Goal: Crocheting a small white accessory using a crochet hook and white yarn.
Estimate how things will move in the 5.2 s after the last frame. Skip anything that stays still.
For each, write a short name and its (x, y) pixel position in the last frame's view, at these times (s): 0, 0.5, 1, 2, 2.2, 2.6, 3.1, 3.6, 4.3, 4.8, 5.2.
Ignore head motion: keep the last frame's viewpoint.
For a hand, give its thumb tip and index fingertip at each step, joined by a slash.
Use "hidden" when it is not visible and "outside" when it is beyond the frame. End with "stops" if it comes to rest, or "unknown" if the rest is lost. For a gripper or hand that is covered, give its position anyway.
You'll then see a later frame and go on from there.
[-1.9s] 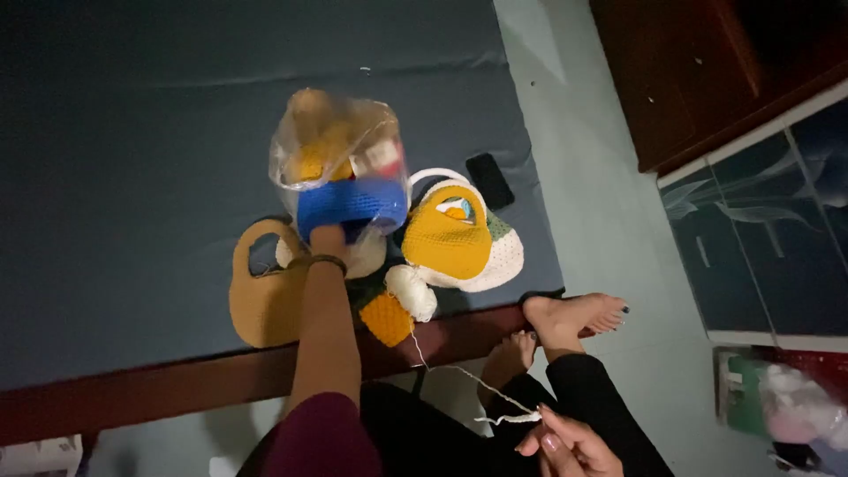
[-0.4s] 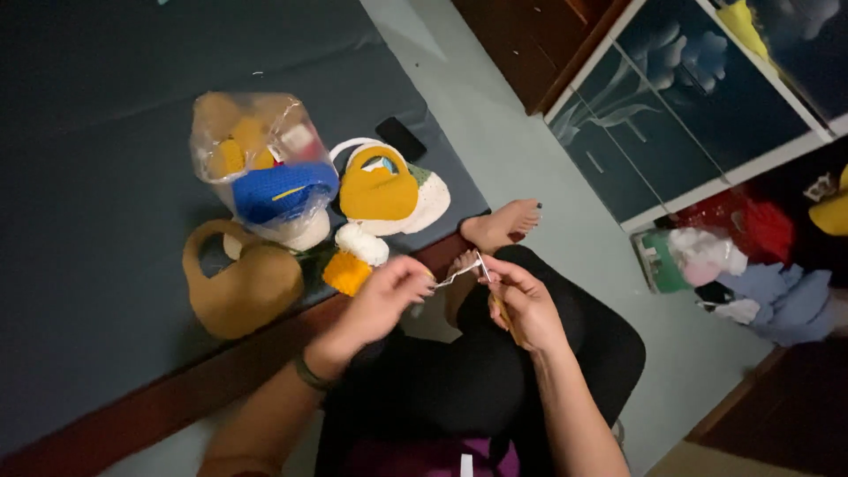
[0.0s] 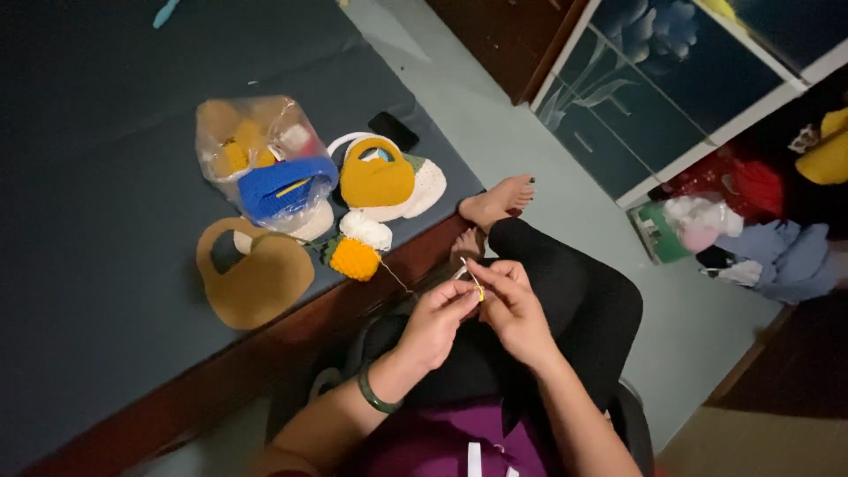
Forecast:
yellow-handled crochet hook: (474, 278) (461, 343) (445, 363) (479, 316) (487, 306) (481, 315) (495, 323) (506, 327) (501, 325) (452, 360) (502, 330)
small white crochet piece with working yarn: (461, 273) (479, 279) (483, 294) (484, 298) (489, 304) (487, 314) (512, 335) (507, 336) (510, 337) (500, 348) (502, 354)
neon green stitch marker: (480, 294) (488, 300) (495, 318) (498, 340) (495, 339) (522, 345) (524, 361) (502, 360) (528, 350) (498, 377) (536, 375)
left hand: (480, 294)/(483, 290) (495, 299)/(500, 295) (489, 318)/(494, 313) (494, 327)/(492, 336) (491, 328)/(497, 334) (484, 321)/(484, 312) (493, 330)/(495, 330) (495, 334)/(502, 331) (492, 333)/(498, 333) (499, 330)/(499, 330) (495, 346)/(506, 334)
right hand: (482, 298)/(469, 264) (498, 316)/(495, 284) (506, 315)/(498, 319) (498, 340)/(490, 353) (495, 348)/(494, 352) (523, 348)/(515, 357) (523, 367)/(519, 369) (501, 367)/(497, 374) (530, 353)/(524, 360) (502, 381)/(497, 389) (536, 379)/(532, 384)

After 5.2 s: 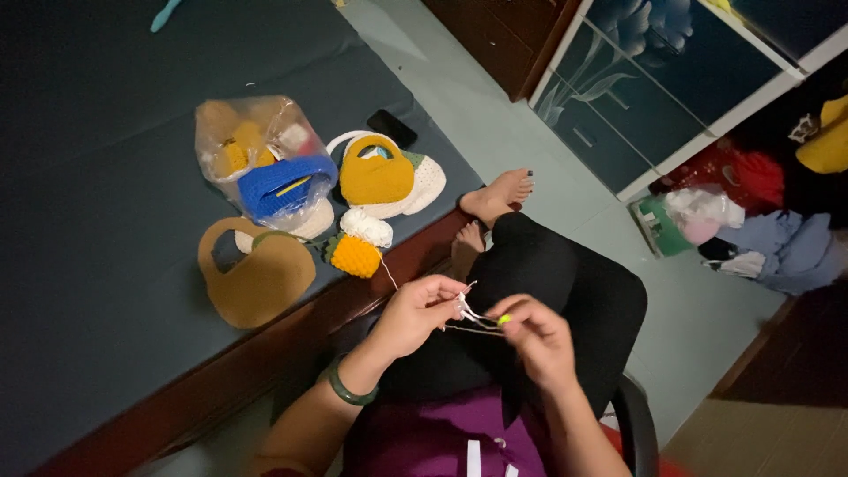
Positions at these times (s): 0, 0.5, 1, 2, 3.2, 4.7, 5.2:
yellow-handled crochet hook: (464, 290) (441, 328) (462, 291) (450, 297) (442, 348) (448, 317) (483, 308)
small white crochet piece with working yarn: (469, 311) (473, 315) (467, 302) (473, 302) (478, 326) (452, 292) (462, 295)
neon green stitch marker: (504, 319) (554, 272) (554, 278) (483, 340) (549, 285) (452, 341) (491, 327)
left hand: (462, 308)/(469, 293) (470, 315)/(478, 294) (468, 306)/(471, 287) (467, 299)/(470, 284) (479, 332)/(482, 301) (435, 270)/(469, 267) (458, 280)/(474, 284)
right hand: (505, 323)/(502, 329) (555, 283)/(552, 283) (556, 288)/(552, 291) (486, 342)/(489, 352) (554, 296)/(550, 297) (456, 348)/(453, 352) (494, 327)/(490, 340)

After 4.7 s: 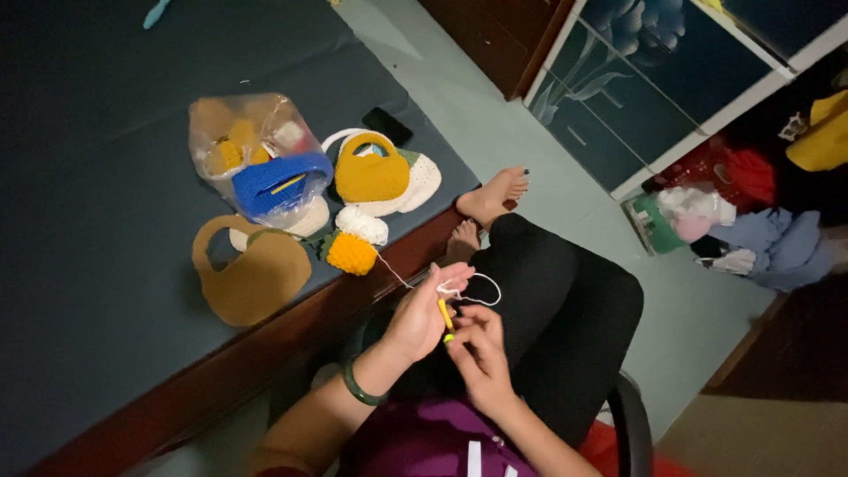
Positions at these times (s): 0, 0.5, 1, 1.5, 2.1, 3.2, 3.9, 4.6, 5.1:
yellow-handled crochet hook: (445, 314) (480, 305) (489, 316) (501, 307) (489, 293) (491, 275) (512, 282) stops
small white crochet piece with working yarn: (449, 289) (459, 292) (465, 301) (470, 308) (465, 297) (463, 292) stops
neon green stitch marker: (449, 338) (488, 324) (499, 333) (514, 299) hidden (479, 289) (477, 293) (469, 287) (470, 289)
left hand: (432, 267)/(465, 265) (455, 278)/(470, 281) (464, 291)/(473, 290) (469, 311)/(474, 306) (465, 295)/(466, 289) (461, 287)/(462, 288) stops
right hand: (453, 345)/(450, 349) (491, 325)/(487, 337) (504, 334)/(508, 348) (518, 309)/(520, 305) (491, 296)/(487, 306) (480, 297)/(476, 305) (474, 297)/(476, 301) (464, 296)/(472, 303) (466, 297)/(473, 302)

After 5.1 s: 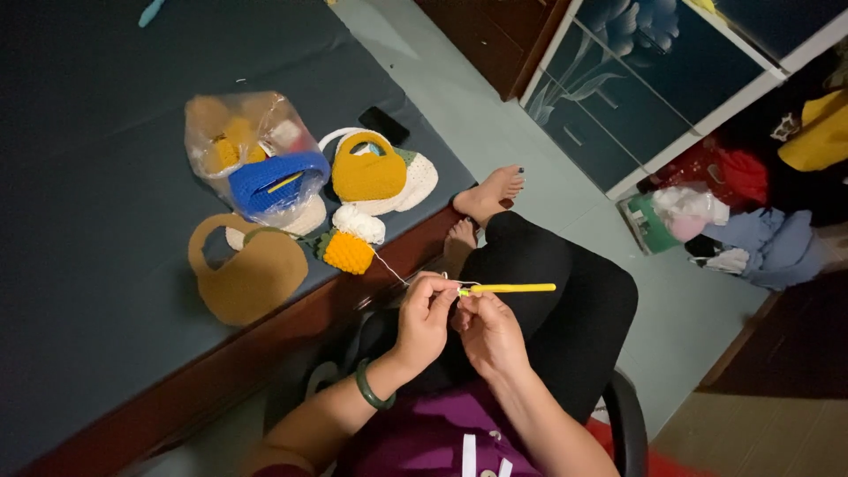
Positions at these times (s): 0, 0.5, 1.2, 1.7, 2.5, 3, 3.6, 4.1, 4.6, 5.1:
yellow-handled crochet hook: (510, 288) (513, 287) (520, 304) (527, 306) (489, 324) (490, 330) (490, 335) (491, 331) (496, 336) (497, 328)
small white crochet piece with working yarn: (460, 291) (460, 291) (461, 298) (465, 297) (460, 308) (471, 325) (463, 332) (475, 332) (478, 335) (476, 315)
neon green stitch marker: (465, 291) (467, 290) (472, 297) (477, 298) (470, 307) (478, 323) (481, 328) (487, 326) (495, 332) (481, 321)
left hand: (454, 287)/(455, 287) (454, 288)/(456, 290) (452, 305)/(463, 300) (460, 303)/(467, 301) (454, 292)/(471, 296) (465, 333)/(461, 332) (453, 332)/(436, 333) (461, 320)/(456, 313) (463, 331)/(476, 330) (471, 315)/(482, 297)
right hand: (461, 300)/(469, 304) (460, 296)/(471, 301) (468, 309)/(473, 314) (474, 308)/(481, 312) (480, 331)/(477, 308) (492, 336)/(475, 314) (498, 338)/(480, 318) (499, 337)/(483, 317) (506, 342)/(492, 320) (496, 334)/(484, 311)

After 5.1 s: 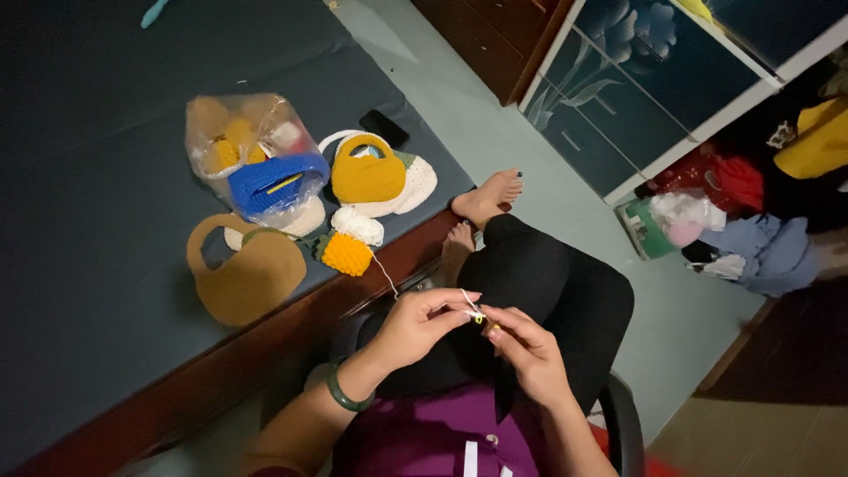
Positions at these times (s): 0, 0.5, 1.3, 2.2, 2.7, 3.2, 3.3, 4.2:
small white crochet piece with working yarn: (473, 314) (465, 313) (466, 313) (458, 306) (457, 305) (457, 303) (458, 302) (466, 303)
neon green stitch marker: (478, 319) (475, 322) (477, 319) (467, 315) (467, 307) (467, 299) (467, 298) hidden
left hand: (468, 314)/(479, 296) (463, 314)/(471, 310) (459, 313)/(473, 291) (456, 308)/(466, 290) stops
right hand: (493, 333)/(481, 310) (488, 338)/(478, 316) (491, 332)/(477, 312) (489, 335)/(471, 314) (486, 331)/(469, 310) (481, 330)/(470, 308) (480, 330)/(470, 307) (468, 337)/(472, 302)

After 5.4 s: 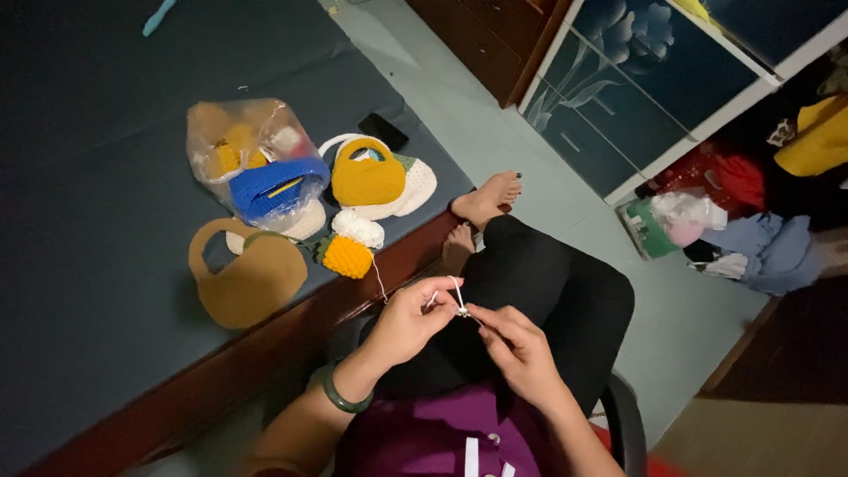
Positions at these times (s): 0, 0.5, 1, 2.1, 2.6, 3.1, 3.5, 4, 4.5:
yellow-handled crochet hook: (482, 326) (484, 324) (483, 328) (490, 331) (490, 335) (491, 335) (498, 339) (487, 337) (486, 336)
small white crochet piece with working yarn: (461, 310) (467, 308) (467, 311) (473, 317) stops
left hand: (453, 309)/(462, 284) (459, 311)/(468, 288) (458, 311)/(468, 296) (464, 316)/(472, 285) (460, 315)/(473, 291) (460, 320)/(476, 292) (463, 325)/(478, 295) (462, 330)/(480, 302) (461, 322)/(476, 285)
right hand: (483, 331)/(469, 309) (486, 331)/(474, 300) (485, 333)/(472, 304) (492, 336)/(497, 308) (491, 340)/(492, 311) (489, 339)/(493, 305) (489, 341)/(493, 307) (490, 341)/(477, 325) (489, 343)/(474, 316)

